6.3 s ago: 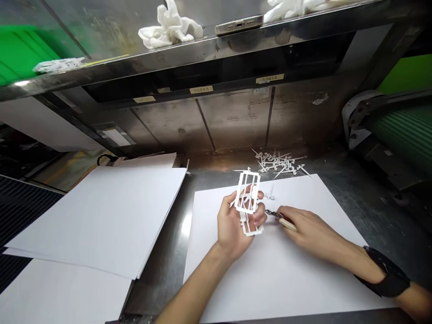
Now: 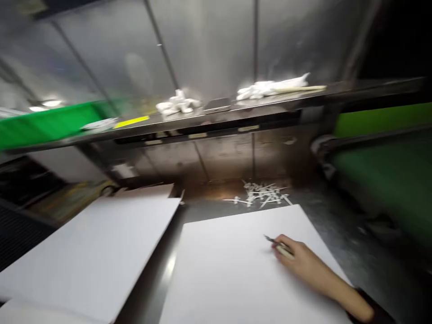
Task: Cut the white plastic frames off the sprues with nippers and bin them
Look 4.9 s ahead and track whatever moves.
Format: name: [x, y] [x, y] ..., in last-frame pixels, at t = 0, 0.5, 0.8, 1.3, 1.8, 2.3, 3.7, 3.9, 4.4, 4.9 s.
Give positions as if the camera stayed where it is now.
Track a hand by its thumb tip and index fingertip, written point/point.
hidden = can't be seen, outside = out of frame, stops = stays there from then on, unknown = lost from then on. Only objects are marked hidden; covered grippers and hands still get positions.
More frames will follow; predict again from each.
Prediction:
nippers with cream handles: [279, 245] hidden hidden hidden [305, 229] [310, 219] [299, 218] [299, 218] [297, 223] [296, 224]
single white plastic frame with sprue: hidden outside outside [418, 192] [265, 227] [282, 223] [277, 228] [278, 228] [276, 230] [276, 231]

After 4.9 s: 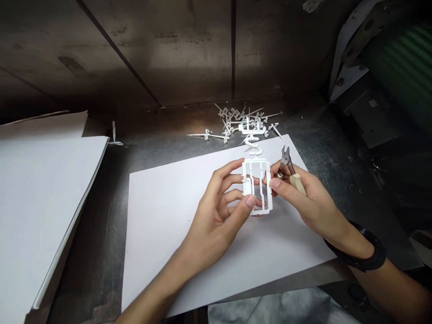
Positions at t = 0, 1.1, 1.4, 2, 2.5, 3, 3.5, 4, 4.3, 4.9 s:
nippers with cream handles: [290, 170] [283, 177] [282, 179] [269, 192] [291, 174] [288, 175] [292, 169] [298, 170] [277, 190] [265, 204]
single white plastic frame with sprue: [257, 181] [225, 180] [203, 179] [241, 178] [203, 176] [202, 181] [206, 181] [225, 186] [222, 197] [219, 199]
left hand: [256, 198]/[245, 164] [226, 184]/[231, 169] [206, 181]/[218, 178] [242, 183]/[249, 168] [191, 164]/[224, 157] [187, 167]/[226, 162] [191, 165]/[230, 166] [243, 184]/[232, 181] [231, 190]/[230, 196] [233, 199]/[232, 210]
right hand: [269, 178]/[270, 183] [263, 182]/[260, 179] [262, 186]/[259, 186] [251, 194]/[251, 194] [267, 182]/[263, 176] [268, 185]/[263, 177] [269, 183]/[266, 171] [277, 179]/[271, 189] [258, 192]/[264, 197] [255, 209]/[270, 216]

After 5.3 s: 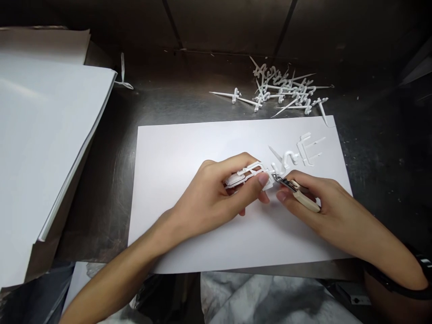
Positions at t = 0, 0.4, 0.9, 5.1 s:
right hand: [280, 196]/[293, 205] [276, 203]/[282, 214] [274, 201]/[283, 215] unknown

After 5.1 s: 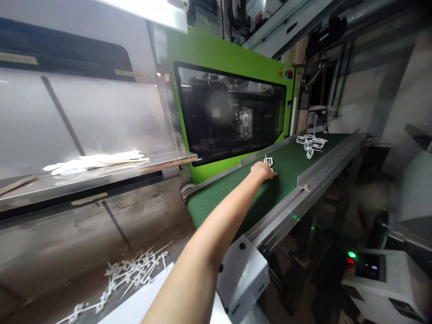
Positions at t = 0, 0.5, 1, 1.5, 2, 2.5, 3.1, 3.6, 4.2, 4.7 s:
sprue with two white plastic frames: [269, 164] [257, 158] outside outside outside outside outside outside outside outside
left hand: [276, 172]/[269, 168] [264, 165]/[259, 162] outside outside outside outside outside outside outside outside

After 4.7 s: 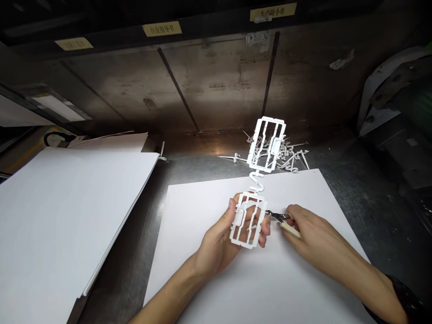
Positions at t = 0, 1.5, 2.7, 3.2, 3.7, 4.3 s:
nippers with cream handles: [283, 222] [283, 222] [286, 220] [286, 220] [287, 220] [280, 262]
sprue with two white plastic frames: [257, 183] [257, 190] [238, 177] [238, 177] [238, 181] [253, 193]
left hand: [233, 197]/[258, 213] [238, 205]/[258, 220] [228, 189]/[252, 189] [217, 187]/[253, 187] [221, 189]/[253, 185] [248, 201]/[273, 203]
right hand: [288, 225]/[293, 230] [290, 228]/[289, 229] [287, 225]/[294, 228] [287, 224]/[296, 229] [287, 223]/[297, 229] [292, 249]/[255, 238]

